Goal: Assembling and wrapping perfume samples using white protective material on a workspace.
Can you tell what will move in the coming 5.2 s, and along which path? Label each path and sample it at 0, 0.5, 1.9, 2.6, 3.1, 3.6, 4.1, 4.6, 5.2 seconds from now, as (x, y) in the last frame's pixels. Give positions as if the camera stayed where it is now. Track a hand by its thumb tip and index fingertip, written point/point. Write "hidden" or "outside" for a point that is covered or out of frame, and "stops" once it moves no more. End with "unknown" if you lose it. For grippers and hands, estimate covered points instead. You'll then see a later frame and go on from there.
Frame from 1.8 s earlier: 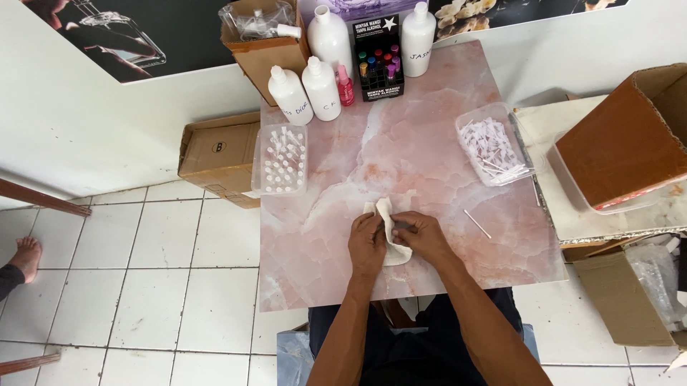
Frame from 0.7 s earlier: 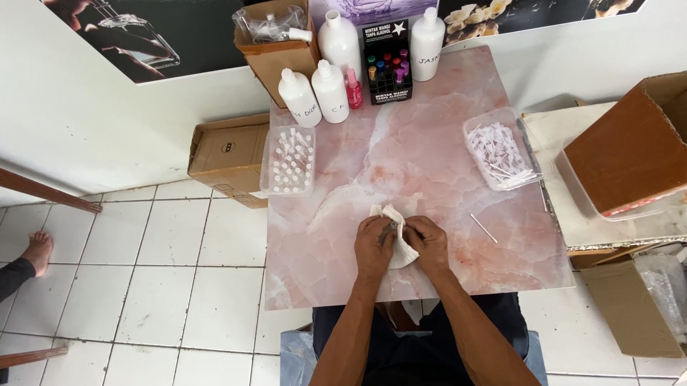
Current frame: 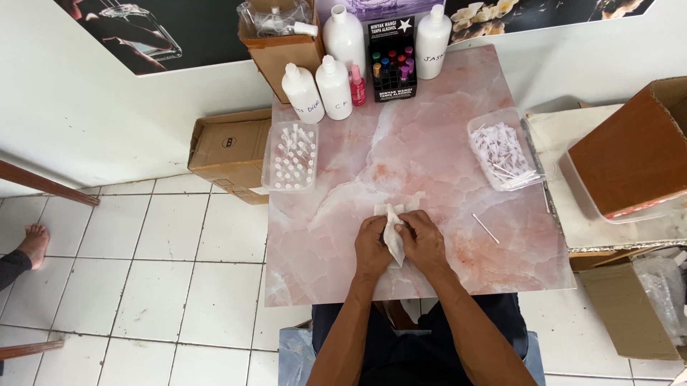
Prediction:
white cloth: (394, 236) (395, 233) (393, 229) (388, 229) (389, 233) (396, 242) (405, 232) (422, 247) (419, 243)
small clear glass vial: hidden hidden hidden hidden hidden hidden (372, 218) (371, 237) (380, 238)
left hand: (405, 229)/(397, 225) (400, 229)/(397, 223) (394, 230)/(393, 222) (392, 230)/(390, 225) (371, 220)/(372, 213) (386, 227)/(390, 222) (362, 213)/(369, 204) (367, 229)/(379, 226) (376, 237)/(388, 221)
right hand: (398, 223)/(397, 217) (396, 227)/(394, 217) (393, 230)/(391, 229) (389, 235)/(385, 227) (402, 226)/(395, 224) (386, 236)/(391, 231) (456, 217)/(412, 213) (453, 216)/(415, 211) (423, 227)/(409, 219)

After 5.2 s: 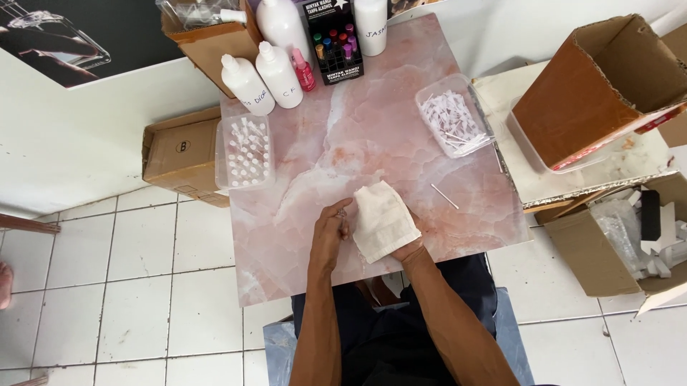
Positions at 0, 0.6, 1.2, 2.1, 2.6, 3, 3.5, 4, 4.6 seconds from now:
white cloth: (383, 221) (371, 233) (361, 229) (341, 227) (348, 235) (344, 226) (346, 220) (378, 204) (367, 220)
left hand: (338, 221)/(349, 203) (362, 220)/(361, 207) (354, 215)/(358, 213) (343, 221)/(340, 215) (344, 221)/(343, 221) (337, 214)/(337, 216) (340, 211)/(340, 215) (327, 215)/(326, 217) (342, 214)/(339, 211)
right hand: (385, 205)/(371, 198) (363, 214)/(362, 208) (360, 214)/(359, 205) (345, 227)/(341, 210) (349, 223)/(342, 215) (345, 229)/(349, 214) (356, 230)/(347, 208) (391, 193)/(378, 195) (367, 213)/(360, 204)

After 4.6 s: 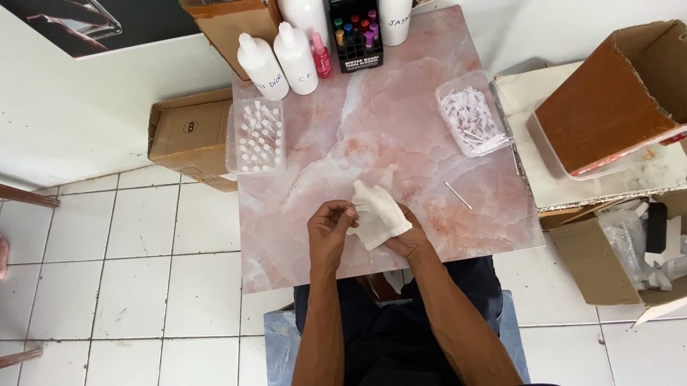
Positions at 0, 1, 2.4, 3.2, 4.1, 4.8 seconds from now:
white cloth: (378, 216) (364, 221) (364, 208) (365, 196) (367, 200) (367, 206)
left hand: (354, 208)/(350, 204) (360, 204)/(360, 194) (359, 204)/(355, 190) (357, 201)/(356, 186) (356, 203)/(358, 190) (357, 195)/(360, 186)
right hand: (379, 208)/(372, 199) (360, 212)/(361, 194) (358, 201)/(359, 195) (358, 185)/(360, 183) (362, 180)/(362, 185) (369, 189)/(367, 178)

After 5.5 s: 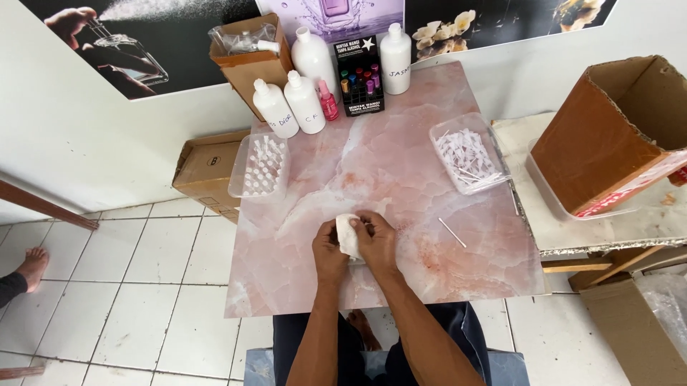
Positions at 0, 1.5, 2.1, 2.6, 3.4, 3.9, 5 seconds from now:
white cloth: (348, 235) (351, 235) (363, 229) (355, 241) (352, 236) (368, 202) (353, 218)
small clear glass vial: hidden hidden hidden hidden (337, 224) (328, 194) hidden
left hand: (358, 228)/(347, 219) (339, 223)/(344, 222) (338, 225)/(337, 217) (345, 230)/(339, 225) (341, 228)/(335, 219) (337, 195)/(331, 187) (354, 203)/(353, 199)
right hand: (354, 220)/(355, 216) (337, 233)/(347, 219) (377, 204)/(365, 208) (349, 220)/(347, 222) (358, 220)/(354, 216) (369, 191)/(367, 197) (350, 196)/(347, 197)

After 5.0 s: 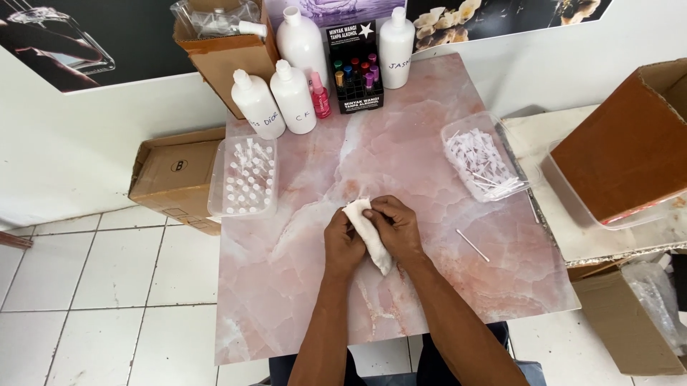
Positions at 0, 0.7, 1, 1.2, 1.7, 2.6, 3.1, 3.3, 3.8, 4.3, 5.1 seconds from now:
left hand: (369, 216)/(367, 212) (349, 217)/(356, 216) (345, 221)/(353, 222) (350, 212)/(361, 216) (355, 214)/(356, 209) (354, 216)/(347, 195) (362, 215)/(367, 208) (358, 213)/(363, 208) (342, 208)/(346, 204) (356, 215)/(356, 195) (363, 219)/(362, 205)

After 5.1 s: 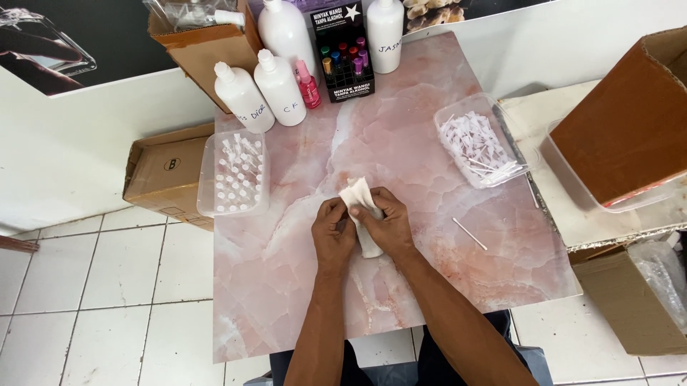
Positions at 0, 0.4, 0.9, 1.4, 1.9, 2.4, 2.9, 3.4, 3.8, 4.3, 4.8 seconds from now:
white cloth: (364, 216) (362, 210) (363, 200) (364, 206) (359, 209) (357, 211) (369, 207) (374, 210) (371, 205) (354, 218) (354, 218)
small clear glass vial: hidden (332, 208) (339, 209) (329, 209) (329, 212) (332, 214) (346, 218) (365, 222) (348, 216) (337, 208) (351, 211)
white cotton swab: (469, 234) (469, 234) (469, 234) (469, 234) (469, 234) (469, 234) (469, 234) (469, 234) (469, 234) (453, 220) (400, 205)
left hand: (354, 213)/(352, 198) (342, 208)/(336, 197) (348, 212)/(343, 200) (334, 212)/(327, 201) (334, 213)/(329, 203) (337, 215)/(333, 205) (351, 220)/(349, 207) (369, 225)/(367, 213) (351, 222)/(348, 212) (339, 212)/(339, 200) (353, 216)/(355, 205)
right hand: (349, 206)/(351, 202) (369, 193)/(364, 175) (360, 232)/(361, 217) (355, 237)/(365, 221) (346, 262)/(351, 238) (383, 211)/(381, 218) (380, 214)/(379, 217) (406, 212)/(393, 213) (388, 216)/(398, 211) (443, 237)/(450, 219) (407, 205)/(401, 204)

